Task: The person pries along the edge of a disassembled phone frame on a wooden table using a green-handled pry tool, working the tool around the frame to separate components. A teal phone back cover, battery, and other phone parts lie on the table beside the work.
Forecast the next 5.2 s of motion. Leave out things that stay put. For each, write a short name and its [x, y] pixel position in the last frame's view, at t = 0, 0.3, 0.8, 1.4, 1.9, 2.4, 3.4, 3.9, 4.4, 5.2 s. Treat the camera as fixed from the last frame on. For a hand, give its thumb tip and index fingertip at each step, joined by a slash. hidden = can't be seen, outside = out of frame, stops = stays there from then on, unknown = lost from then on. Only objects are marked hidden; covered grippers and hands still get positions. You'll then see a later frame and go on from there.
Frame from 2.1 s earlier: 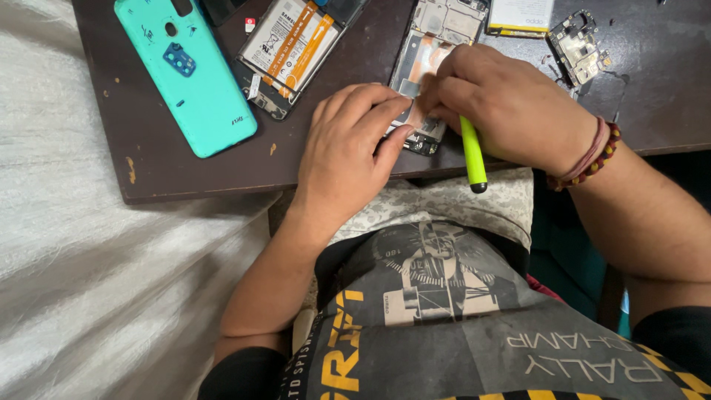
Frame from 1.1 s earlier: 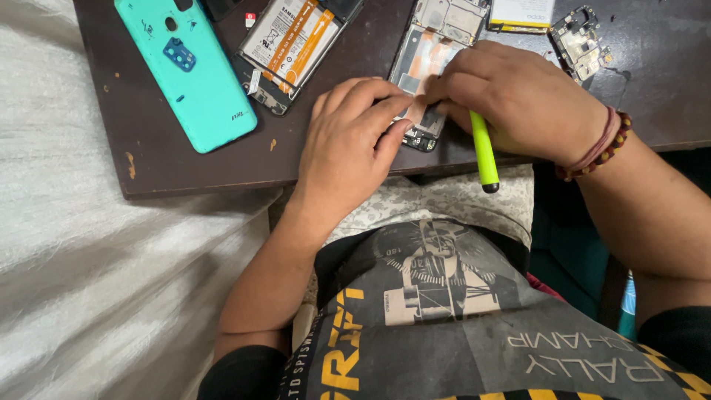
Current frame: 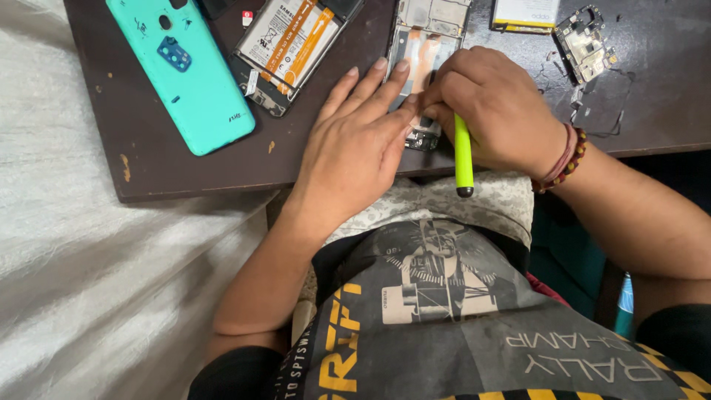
green-handled pry tool: [462, 140] [457, 135] [489, 112] [511, 157] [496, 154] [484, 155] [474, 160] [469, 163] [478, 158] [467, 157]
bare phone frame with copper strip: [425, 60] [424, 57] [422, 57] [421, 53] [419, 49] [420, 48] [414, 44] [412, 43] stops
left hand: [403, 129]/[414, 105] [404, 128]/[413, 99] [425, 126]/[414, 100] [424, 107]/[412, 102] [422, 102]/[408, 100] [421, 102]/[407, 99] [416, 97]/[402, 94] [414, 98]/[402, 95] stops
right hand: [435, 117]/[435, 103] [427, 110]/[431, 99] [439, 101]/[440, 83] [453, 135]/[475, 130] [443, 130]/[463, 128] [441, 131]/[458, 129] [434, 138]/[448, 135] [432, 138]/[447, 137] [436, 133]/[454, 132] [430, 135]/[446, 134]

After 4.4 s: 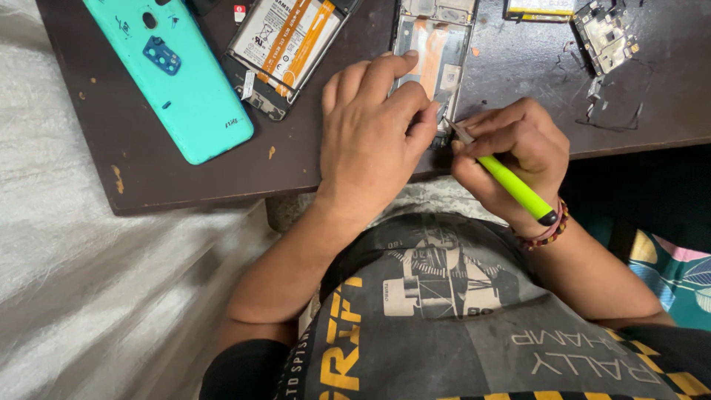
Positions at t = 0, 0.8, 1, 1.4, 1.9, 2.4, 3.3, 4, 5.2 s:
green-handled pry tool: [500, 173] [487, 170] [485, 169] [482, 168] [492, 174] [500, 177] [506, 177] [492, 174] [493, 173]
left hand: [432, 109]/[417, 109] [428, 108]/[413, 108] [427, 107]/[414, 107] [428, 107]/[415, 107] [432, 114]/[420, 109] [456, 108]/[438, 95] [451, 103]/[435, 102] [449, 102]/[432, 103] [444, 102]/[431, 101]

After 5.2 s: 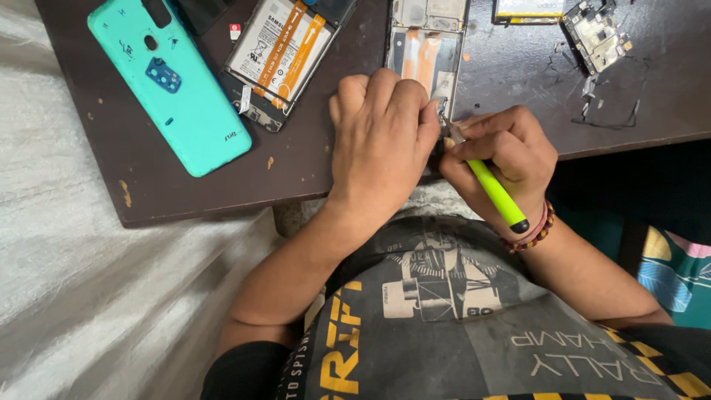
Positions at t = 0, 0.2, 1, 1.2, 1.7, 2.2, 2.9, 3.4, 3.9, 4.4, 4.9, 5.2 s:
green-handled pry tool: [483, 174] [480, 171] [486, 173] [481, 171] [494, 171] [486, 169] [496, 166] [511, 143] [526, 163] [509, 184] stops
bare phone frame with copper strip: [424, 62] [424, 62] [426, 61] [423, 61] [425, 61] [426, 61] [429, 64] [422, 80] [432, 74] stops
left hand: [433, 108]/[420, 108] [433, 109]/[420, 109] [436, 107]/[420, 109] [432, 109]/[419, 109] [434, 109]/[419, 109] [436, 108]/[420, 108] [439, 107]/[424, 111] [439, 124]/[426, 126] [446, 132]/[453, 101] [442, 135]/[448, 115] stops
right hand: [447, 150]/[463, 151] [447, 148]/[463, 149] [448, 149]/[465, 148] [446, 148]/[463, 147] [449, 146]/[470, 146] [447, 147]/[464, 145] [456, 135]/[477, 135] [457, 122]/[481, 120] [472, 139]/[496, 140] [465, 159]/[483, 158] stops

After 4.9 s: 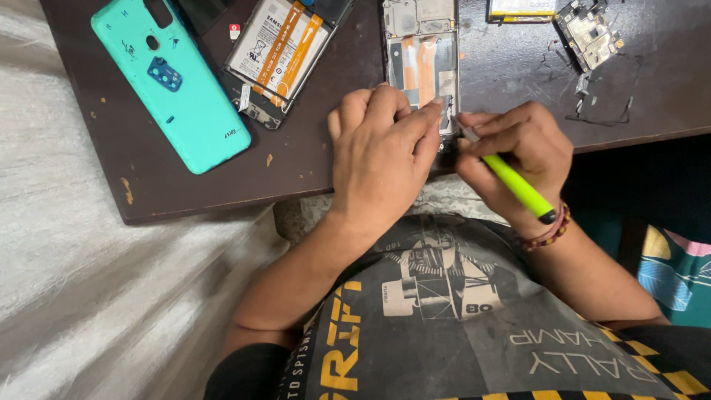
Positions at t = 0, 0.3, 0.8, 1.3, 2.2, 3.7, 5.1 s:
green-handled pry tool: [503, 172] [507, 173] [505, 173] [510, 171] [507, 170] [508, 171] [514, 159]

